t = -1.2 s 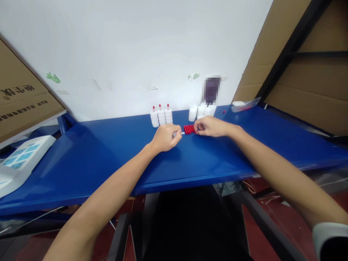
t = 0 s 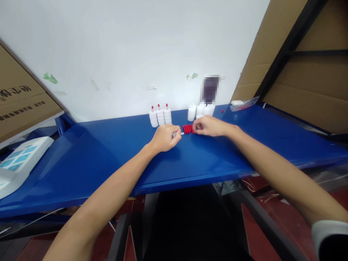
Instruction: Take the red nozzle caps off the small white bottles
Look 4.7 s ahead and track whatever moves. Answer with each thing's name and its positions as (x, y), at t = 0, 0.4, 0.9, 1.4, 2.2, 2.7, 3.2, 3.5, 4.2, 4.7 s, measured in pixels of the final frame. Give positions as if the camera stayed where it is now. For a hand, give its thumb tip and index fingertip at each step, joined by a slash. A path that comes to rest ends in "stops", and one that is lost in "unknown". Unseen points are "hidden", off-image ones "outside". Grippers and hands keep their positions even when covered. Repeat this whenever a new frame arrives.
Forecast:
small white bottle: (177, 134) (177, 134) (177, 134) (177, 134) (177, 135) (180, 131) (202, 110) hidden hidden hidden
small white bottle: hidden hidden hidden hidden hidden hidden hidden hidden (174, 131) (184, 129)
left hand: (180, 132)/(177, 139) (180, 132)/(177, 139) (180, 132)/(177, 139) (180, 132)/(178, 139) (180, 133)/(178, 139) (180, 129)/(179, 135) (175, 124)/(176, 124) (173, 129)/(175, 133) (178, 130)/(181, 129) (183, 129)/(183, 129)
right hand: (196, 132)/(195, 133) (196, 133)/(196, 133) (194, 133)/(193, 133) (193, 133)/(192, 133) (193, 133)/(193, 132) (183, 131)/(185, 132) (197, 113)/(197, 116) (208, 107)/(207, 107) (204, 111)/(201, 110) (191, 119)/(188, 116)

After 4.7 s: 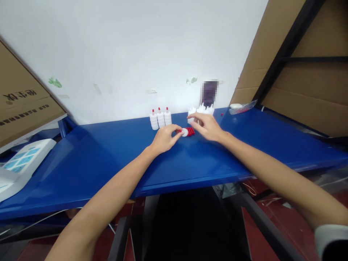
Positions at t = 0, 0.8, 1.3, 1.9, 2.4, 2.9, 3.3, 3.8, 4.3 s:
small white bottle: (184, 132) (188, 131) (193, 126) (207, 112) (207, 112) hidden hidden hidden hidden
red nozzle cap: (178, 130) (182, 131) hidden hidden (182, 139) (179, 136) (181, 134) (180, 136) (188, 137)
left hand: (183, 132)/(183, 132) (184, 130)/(184, 137) (184, 129)/(179, 139) (186, 138)/(177, 145) (185, 142)/(180, 143) (180, 138)/(179, 139) (181, 137)/(179, 140) (186, 139)/(176, 142) (161, 119)/(162, 128)
right hand: (191, 122)/(187, 119) (186, 134)/(183, 134) (190, 125)/(183, 125) (201, 110)/(200, 108) (202, 112)/(200, 112) (180, 136)/(188, 139) (181, 135)/(186, 138) (182, 138)/(184, 142) (188, 139)/(192, 143)

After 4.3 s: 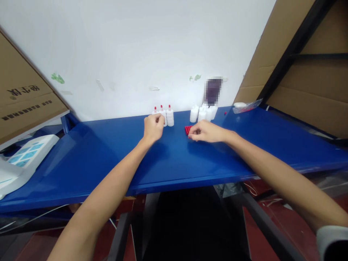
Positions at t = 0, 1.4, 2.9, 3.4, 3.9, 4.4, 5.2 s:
small white bottle: (156, 114) (155, 117) (172, 126) (175, 129) (180, 137) (177, 131) (177, 132)
red nozzle cap: (190, 136) (198, 136) (196, 130) (196, 130) hidden hidden hidden
red nozzle cap: hidden hidden (178, 121) (181, 126) (186, 132) (198, 122) (200, 131)
left hand: (163, 117)/(164, 126) (157, 116)/(155, 112) (178, 124)/(177, 127) (181, 131)/(179, 130) (186, 139)/(185, 137) (182, 135)/(186, 127) (182, 134)/(182, 132)
right hand: (190, 137)/(193, 142) (201, 137)/(200, 136) (199, 134)/(198, 134) (199, 134)/(198, 134) (186, 135)/(192, 137) (196, 121)/(205, 128) (202, 136)/(204, 136)

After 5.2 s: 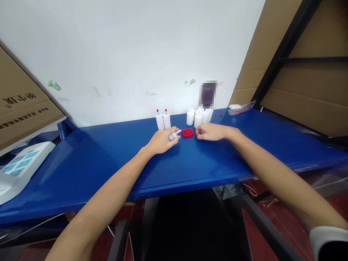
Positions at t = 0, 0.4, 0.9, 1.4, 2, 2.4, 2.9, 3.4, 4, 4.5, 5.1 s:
small white bottle: (173, 136) (173, 135) (173, 135) (173, 135) (173, 135) (173, 135) (177, 134) (196, 123) stops
right hand: (199, 139)/(201, 139) (199, 137)/(198, 138) (197, 136)/(197, 137) (195, 136)/(197, 137) (196, 136)/(197, 137) (196, 136)/(197, 136) (183, 133)/(186, 135) (199, 121)/(200, 124) (201, 121)/(200, 122) (190, 122)/(190, 125) (182, 132)/(188, 137)

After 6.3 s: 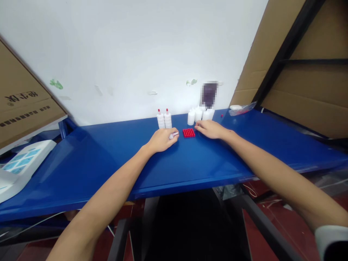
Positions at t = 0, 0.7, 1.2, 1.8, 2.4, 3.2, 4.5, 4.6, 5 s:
small white bottle: (172, 136) (172, 135) (172, 136) (173, 136) (176, 138) (207, 116) hidden hidden hidden
small white bottle: hidden hidden hidden hidden hidden (168, 133) (174, 143) (174, 143) hidden
red nozzle cap: hidden hidden hidden hidden hidden (171, 131) (177, 142) (178, 142) (191, 126)
left hand: (177, 136)/(178, 136) (178, 136)/(178, 136) (177, 136)/(178, 137) (178, 137)/(178, 136) (180, 140)/(180, 137) (169, 129)/(172, 137) (178, 134)/(173, 148) (180, 133)/(172, 148) (176, 132)/(171, 143)
right hand: (196, 127)/(197, 130) (197, 129)/(196, 130) (196, 130)/(195, 130) (196, 130)/(195, 130) (181, 138)/(182, 140) (205, 118)/(205, 119) (178, 145)/(179, 146) (178, 145)/(179, 147) (191, 128)/(193, 133)

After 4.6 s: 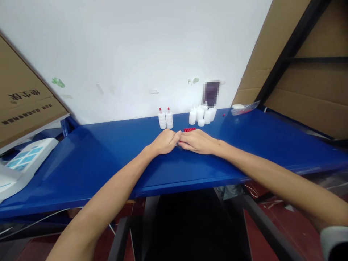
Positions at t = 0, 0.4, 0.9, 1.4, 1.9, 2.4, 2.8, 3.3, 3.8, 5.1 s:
red nozzle cap: (179, 141) (193, 126) (200, 128) (199, 127) (198, 127) (197, 128) (200, 128) (201, 125) (198, 123) (198, 128)
right hand: (179, 144)/(180, 146) (192, 127)/(195, 133) (200, 131)/(202, 133) (198, 132)/(200, 133) (199, 131)/(199, 130) (198, 131)/(198, 131) (200, 133)/(201, 132) (201, 130)/(200, 130) (200, 128)/(197, 127) (199, 131)/(199, 132)

